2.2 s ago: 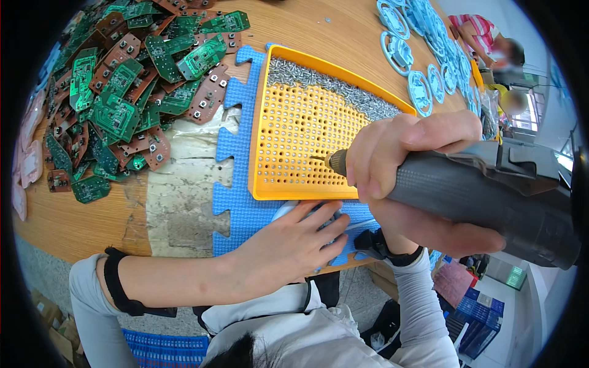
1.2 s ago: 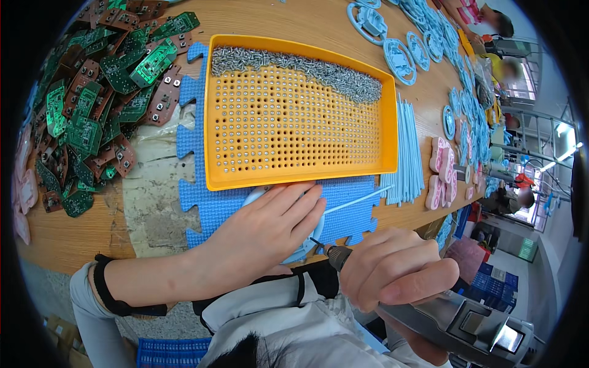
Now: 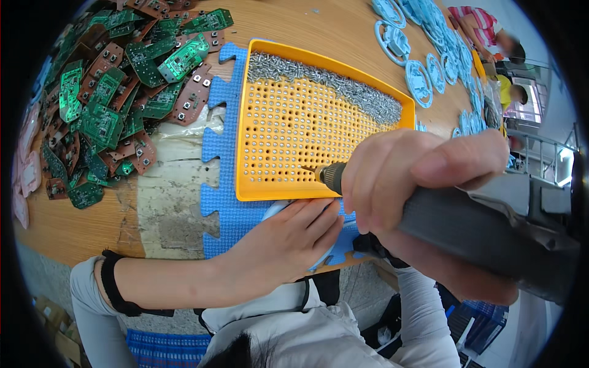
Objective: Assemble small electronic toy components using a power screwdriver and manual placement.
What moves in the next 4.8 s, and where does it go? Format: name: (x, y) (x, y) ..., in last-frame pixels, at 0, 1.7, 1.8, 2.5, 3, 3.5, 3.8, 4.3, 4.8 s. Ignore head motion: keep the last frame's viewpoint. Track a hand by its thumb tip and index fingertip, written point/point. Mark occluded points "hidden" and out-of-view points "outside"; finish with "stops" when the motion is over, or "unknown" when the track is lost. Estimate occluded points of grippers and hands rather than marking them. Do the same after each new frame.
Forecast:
gray power screwdriver: (460, 225) (453, 281) (452, 282) (445, 270) (521, 269) (531, 318) (507, 346) stops
blue toy steering wheel with antenna: (299, 232) (296, 227) (296, 228) (297, 229) (295, 232) (296, 326) (156, 322) hidden hidden
blue steering wheel back shell: (419, 83) (419, 83) (419, 83) (419, 83) (419, 83) (419, 83) (419, 83) (400, 77) (435, 156)
left hand: (303, 259)/(326, 224) (308, 269)/(341, 233) (308, 269)/(341, 233) (307, 269)/(337, 232) (307, 270)/(336, 232) (293, 364)/(338, 314) (171, 349)/(173, 308) (128, 278)/(121, 260) (73, 142)/(70, 136)
right hand: (458, 338)/(431, 185) (474, 337)/(455, 259) (470, 338)/(450, 260) (432, 281)/(408, 259) (480, 316)/(443, 238) (419, 218)/(413, 163) (411, 225)/(423, 171) (404, 85)/(416, 82) (437, 152)/(440, 135)

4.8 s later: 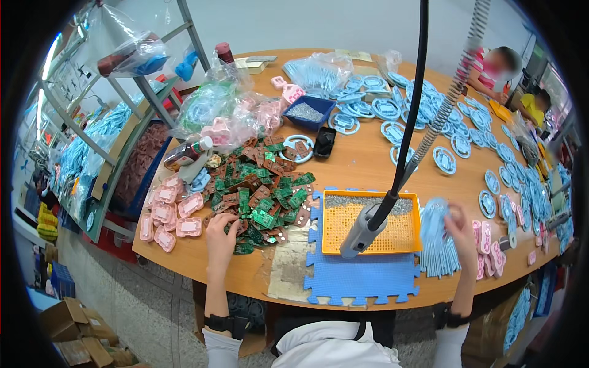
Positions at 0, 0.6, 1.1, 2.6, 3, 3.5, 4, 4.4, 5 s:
blue steering wheel back shell: (435, 221) (358, 278) (356, 280) (355, 280) (354, 283) (354, 282) (355, 282) (345, 283) (345, 282)
brown circuit board: hidden (250, 247) (353, 281) (351, 281) (350, 283) (349, 283) (351, 283) (341, 284) (343, 284)
thin blue plastic rod: hidden hidden hidden hidden (407, 276) (386, 283) (387, 281) (379, 275) (384, 271)
left hand: (235, 222)/(233, 219) (252, 245)/(250, 241) (350, 287)/(353, 281) (352, 296)/(349, 282) (347, 298)/(348, 283) (349, 301)/(349, 283) (353, 299)/(351, 282) (344, 301)/(343, 283) (345, 298)/(345, 282)
right hand: (443, 218)/(444, 206) (378, 271)/(379, 259) (372, 282)/(373, 269) (436, 229)/(439, 227) (419, 281)/(412, 273) (402, 287)/(392, 279) (403, 283)/(395, 277) (390, 277)/(383, 273) (389, 266)/(398, 236)

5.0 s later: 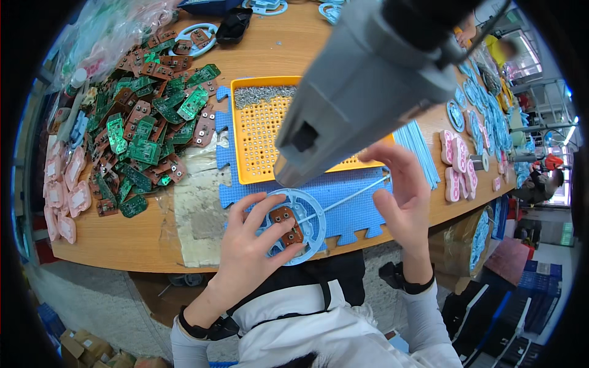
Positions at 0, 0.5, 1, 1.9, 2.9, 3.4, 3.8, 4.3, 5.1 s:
gray power screwdriver: (359, 101) (425, 128) (364, 133) (371, 227) (325, 225) (311, 209) (360, 161) (337, 153) (332, 264)
thin blue plastic rod: (345, 200) (338, 202) (334, 206) (336, 200) (337, 200) (338, 200) (337, 203) (333, 205) (338, 197)
left hand: (294, 247)/(289, 224) (300, 251)/(295, 227) (301, 256)/(297, 230) (298, 254)/(293, 228) (298, 258)/(296, 229) (297, 258)/(294, 229) (300, 254)/(296, 232) (301, 248)/(296, 229) (298, 250)/(303, 219)
right hand: (361, 198)/(371, 146) (462, 136)/(375, 59) (407, 210)/(309, 88) (418, 335)/(403, 220) (317, 256)/(329, 224) (310, 242)/(309, 226) (348, 102)/(323, 124) (373, 209)/(297, 93) (369, 341)/(342, 290)

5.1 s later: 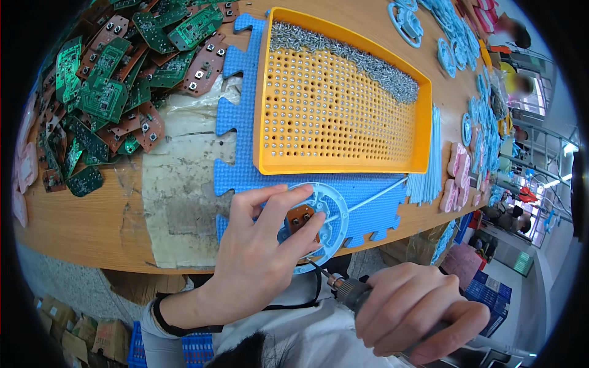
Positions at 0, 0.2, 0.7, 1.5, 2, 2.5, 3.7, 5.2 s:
gray power screwdriver: (419, 331) (408, 328) (393, 326) (485, 216) (475, 210) (462, 310) (431, 325) (448, 306)
thin blue plastic rod: (368, 200) (370, 201) (369, 202) (364, 205) (359, 208) (368, 202) stops
left hand: (305, 252)/(321, 219) (306, 252)/(324, 219) (306, 253)/(322, 219) (308, 250)/(321, 223) (308, 248)/(315, 222) (308, 251)/(320, 224) (308, 252)/(320, 222) (308, 247)/(311, 227)
right hand: outside/(426, 356) (394, 353)/(408, 334) (370, 359)/(378, 345) (497, 335)/(508, 165) (477, 311)/(465, 155) outside/(488, 329) (406, 349)/(401, 341) (445, 337)/(425, 307)

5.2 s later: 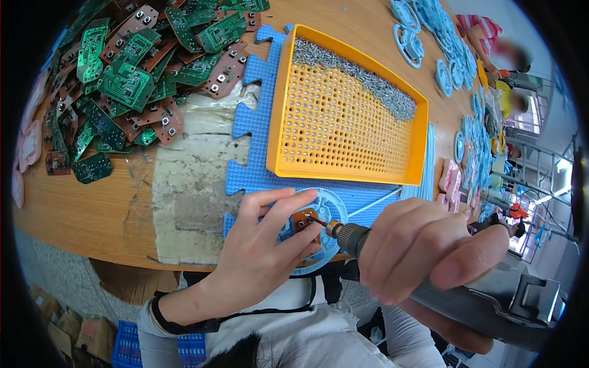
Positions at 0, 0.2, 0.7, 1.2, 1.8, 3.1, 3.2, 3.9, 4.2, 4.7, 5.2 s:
gray power screwdriver: (446, 281) (443, 280) (425, 294) (500, 289) (500, 205) stops
blue steering wheel back shell: (306, 231) (307, 231) (305, 231) (297, 229) (275, 217) (293, 221) (293, 221) (292, 219) (297, 222) (302, 223) (298, 220)
brown circuit board: (306, 228) (307, 228) (306, 227) (294, 229) (272, 216) (293, 217) (293, 217) hidden hidden hidden hidden
thin blue plastic rod: (366, 207) (367, 207) hidden hidden (364, 208) (386, 219) (386, 219) (369, 209) (376, 210) (378, 208) (372, 206)
blue steering wheel front cover: (459, 146) (459, 146) (459, 146) (459, 146) (459, 146) (363, 310) (361, 314) (326, 277) (325, 285) (320, 291) (284, 288)
left hand: (308, 249)/(313, 229) (308, 248)/(311, 230) (309, 248)/(310, 232) (298, 246)/(306, 228) (249, 239)/(255, 198) (282, 263)/(285, 222) (278, 264)/(283, 223) (257, 244)/(247, 198) (261, 246)/(253, 199) (263, 240)/(260, 199) (291, 231)/(276, 185)
right hand: (445, 314)/(426, 287) (438, 317)/(412, 285) (378, 337)/(390, 278) (458, 298)/(393, 259) (430, 128)/(439, 108) (308, 290)/(323, 253) (308, 293)/(322, 255) (296, 256)/(296, 207) (300, 256)/(299, 206) (305, 255)/(299, 205) (282, 252)/(278, 188)

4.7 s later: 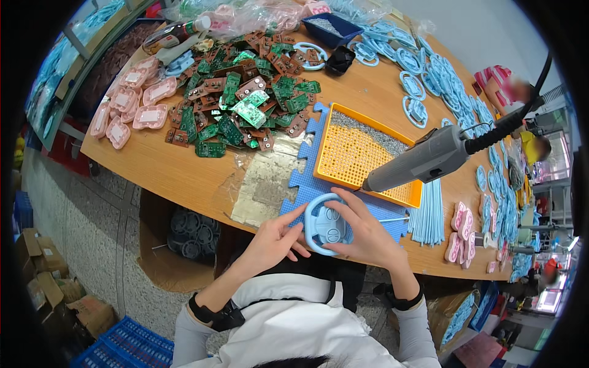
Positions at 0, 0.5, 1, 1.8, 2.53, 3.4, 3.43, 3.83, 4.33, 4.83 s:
gray power screwdriver: (419, 161) (419, 161) (419, 161) (419, 161) (419, 161) (424, 152) (421, 148) (412, 144) (415, 154) (415, 197)
blue steering wheel back shell: (329, 226) (327, 223) (324, 231) (329, 245) (343, 243) (336, 225) (336, 225) (336, 228) (336, 230) (335, 232)
thin blue plastic rod: (384, 221) (380, 220) (375, 224) (395, 236) (403, 244) (375, 227) (375, 228) (375, 231) stops
blue steering wheel front cover: (329, 224) (334, 221) (326, 235) (311, 255) (329, 260) (332, 248) (332, 248) (332, 254) (333, 256) (329, 258)
left hand: (301, 227)/(304, 206) (321, 226)/(316, 198) (318, 231)/(318, 203) (340, 257)/(340, 238) (344, 262)/(358, 234) (338, 250)/(359, 239) (338, 250)/(359, 239) (338, 249)/(360, 239) (337, 253)/(359, 241) (332, 256)/(350, 246)
right hand: (328, 248)/(328, 204) (312, 243)/(316, 191) (311, 245)/(312, 196) (339, 252)/(345, 237) (359, 262)/(364, 234) (455, 186)/(411, 133) (447, 180)/(404, 131) (435, 158)/(397, 132) (455, 180)/(424, 135) (407, 203)/(408, 196)

